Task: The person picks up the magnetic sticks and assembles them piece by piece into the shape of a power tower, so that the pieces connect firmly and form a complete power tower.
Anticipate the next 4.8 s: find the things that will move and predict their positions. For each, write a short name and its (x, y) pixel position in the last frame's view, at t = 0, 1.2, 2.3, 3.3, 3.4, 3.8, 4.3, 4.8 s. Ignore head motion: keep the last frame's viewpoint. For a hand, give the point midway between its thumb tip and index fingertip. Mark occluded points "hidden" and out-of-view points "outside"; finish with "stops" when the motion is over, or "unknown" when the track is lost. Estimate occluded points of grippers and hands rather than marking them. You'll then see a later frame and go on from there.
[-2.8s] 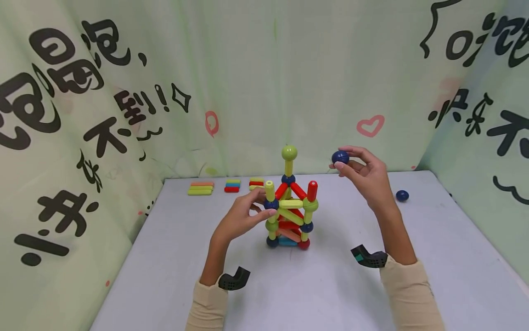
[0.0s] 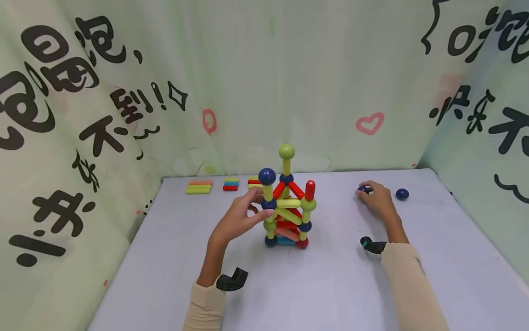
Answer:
dark blue ball: (365, 189) (314, 175) stops
long lime green stick: (198, 191) (198, 191) (200, 190) (248, 168) (254, 167) (274, 173) (279, 177) (279, 178)
left hand: (278, 202) (278, 203) (202, 193) (259, 179) (265, 179) (276, 186) (279, 183) (265, 180)
right hand: (363, 187) (320, 176) (310, 204) stops

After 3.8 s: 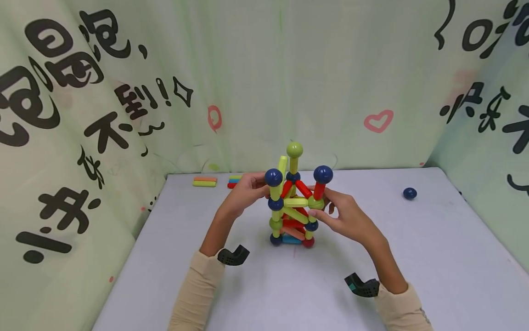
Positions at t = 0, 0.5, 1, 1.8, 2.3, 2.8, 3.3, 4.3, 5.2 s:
dark blue ball: (274, 177) (274, 177) (274, 177) (273, 178) (273, 183) (292, 197) (299, 191) stops
dark blue ball: (323, 175) (323, 175) (323, 175) (323, 175) (321, 173) (308, 163) (304, 157) stops
long lime green stick: (281, 172) (285, 176) (285, 176) (285, 176) (282, 178) (277, 191) (280, 191) stops
long lime green stick: (204, 184) (204, 184) (204, 184) (208, 185) (226, 181) (270, 158) (280, 163) (287, 173) (285, 173)
left hand: (282, 185) (286, 182) (271, 178) (216, 185) (235, 182) (276, 163) (285, 163) (282, 164) (218, 184)
right hand: (316, 203) (316, 204) (312, 204) (306, 232) (305, 233) (302, 229) (303, 223) (303, 226) (293, 233)

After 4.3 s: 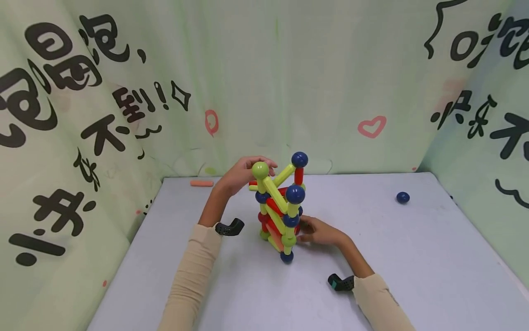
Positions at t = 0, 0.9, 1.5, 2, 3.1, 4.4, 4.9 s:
magnetic stick tower: (281, 210) (280, 209) (289, 214) (289, 213) (297, 211) stops
dark blue ball: (295, 194) (299, 194) (317, 179) (314, 164) (325, 165) stops
dark blue ball: (299, 160) (296, 159) (273, 163) (268, 165) (282, 163) stops
long lime green stick: (276, 194) (277, 196) (296, 202) (306, 194) hidden (313, 194) (313, 194)
long lime green stick: (283, 176) (281, 176) (273, 181) (277, 191) (286, 188) stops
long salmon orange stick: (202, 183) (205, 184) (216, 173) (274, 158) (293, 174) (304, 176) (304, 176)
short red stick: (231, 189) (231, 189) (231, 189) hidden hidden (236, 192) (259, 146)
left hand: (278, 168) (214, 187) (226, 174) (281, 164) (298, 174) (244, 193) (268, 148)
right hand: (298, 229) (288, 236) (300, 238) (303, 229) (307, 225) (316, 231) (315, 232)

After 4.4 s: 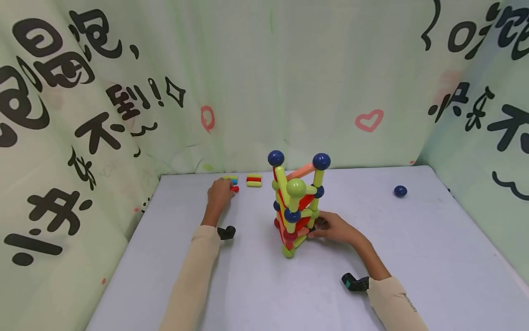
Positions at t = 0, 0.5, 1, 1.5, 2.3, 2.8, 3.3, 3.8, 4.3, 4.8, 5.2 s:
magnetic stick tower: (296, 207) (296, 207) (296, 207) (296, 207) (297, 208) (307, 207) stops
dark blue ball: (322, 162) (322, 162) (322, 162) (322, 162) (323, 163) (336, 171) (339, 180) (336, 182) stops
dark blue ball: (276, 158) (276, 158) (276, 158) (276, 158) (279, 159) (294, 158) (302, 158) stops
long lime green stick: (283, 183) (283, 183) (283, 183) (283, 183) (284, 183) (293, 174) (298, 176) (296, 176) hidden hidden hidden
long salmon orange stick: (301, 172) (301, 172) (301, 172) (301, 172) (302, 171) (313, 178) (315, 183) stops
short red stick: (234, 188) (255, 142) (277, 137) (301, 155) (299, 159) (313, 164) (319, 169) stops
short lime green stick: (254, 184) (254, 184) (254, 184) (254, 184) (254, 184) (257, 185) (257, 187) (280, 162) (295, 167) stops
left hand: (242, 189) (264, 144) (285, 137) (309, 156) (270, 151) (264, 186) (266, 187) (287, 162) (295, 166) (295, 167) (270, 167)
right hand: (314, 226) (313, 228) (312, 228) (312, 227) (307, 226) (315, 234) (315, 241) (312, 242) (312, 241) (311, 240) (308, 239)

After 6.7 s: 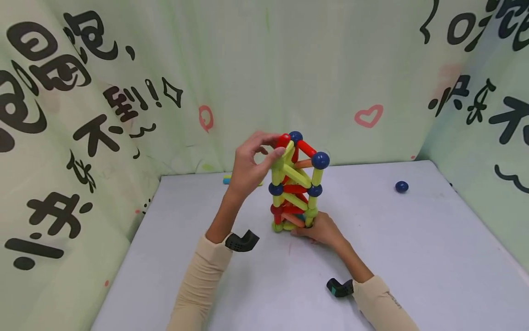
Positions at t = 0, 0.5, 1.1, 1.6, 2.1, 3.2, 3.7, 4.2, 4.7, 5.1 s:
short red stick: (282, 142) (301, 158) (302, 161) (300, 161) stops
short lime green stick: (256, 180) (256, 180) (256, 180) (256, 180) (256, 180) (284, 124) (295, 121) stops
short light blue stick: (226, 182) (226, 182) (226, 182) (226, 182) (226, 182) (226, 182) (226, 182) (226, 182) (232, 182) (240, 183)
left hand: (286, 144) (307, 162) (320, 161) (329, 159) (258, 162) (290, 126) (302, 122) (259, 144) (243, 182) (251, 182)
right hand: (304, 224) (303, 222) (305, 223) (304, 221) (307, 225) (307, 225) (307, 224) (309, 222) (310, 213) (310, 212)

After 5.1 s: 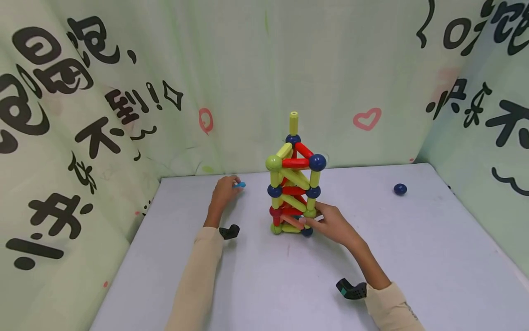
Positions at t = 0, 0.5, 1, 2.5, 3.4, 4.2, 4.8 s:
magnetic stick tower: (294, 188) (294, 188) (294, 188) (286, 197) (283, 202) stops
dark blue ball: (317, 163) (317, 163) (317, 163) (302, 184) (284, 189) stops
dark blue ball: (293, 141) (293, 141) (293, 141) (305, 153) (303, 159) stops
long lime green stick: (295, 179) (295, 179) (295, 179) (282, 188) hidden hidden (271, 192)
short red stick: (304, 151) (304, 151) (304, 151) (303, 166) (293, 172) stops
short red stick: (296, 164) (296, 164) (296, 164) (283, 173) hidden hidden (271, 174)
short lime green stick: (293, 123) (293, 123) (293, 123) (306, 136) (304, 141) stops
short light blue stick: (239, 185) (264, 143) (273, 148) (263, 148) (256, 144) stops
short lime green stick: (230, 179) (230, 179) (230, 179) (233, 179) (277, 167) (284, 170) (284, 172)
left hand: (250, 184) (271, 143) (278, 146) (243, 179) (286, 167) (289, 169) (258, 147)
right hand: (308, 213) (308, 211) (308, 211) (304, 232) (295, 234) (319, 214) (394, 193)

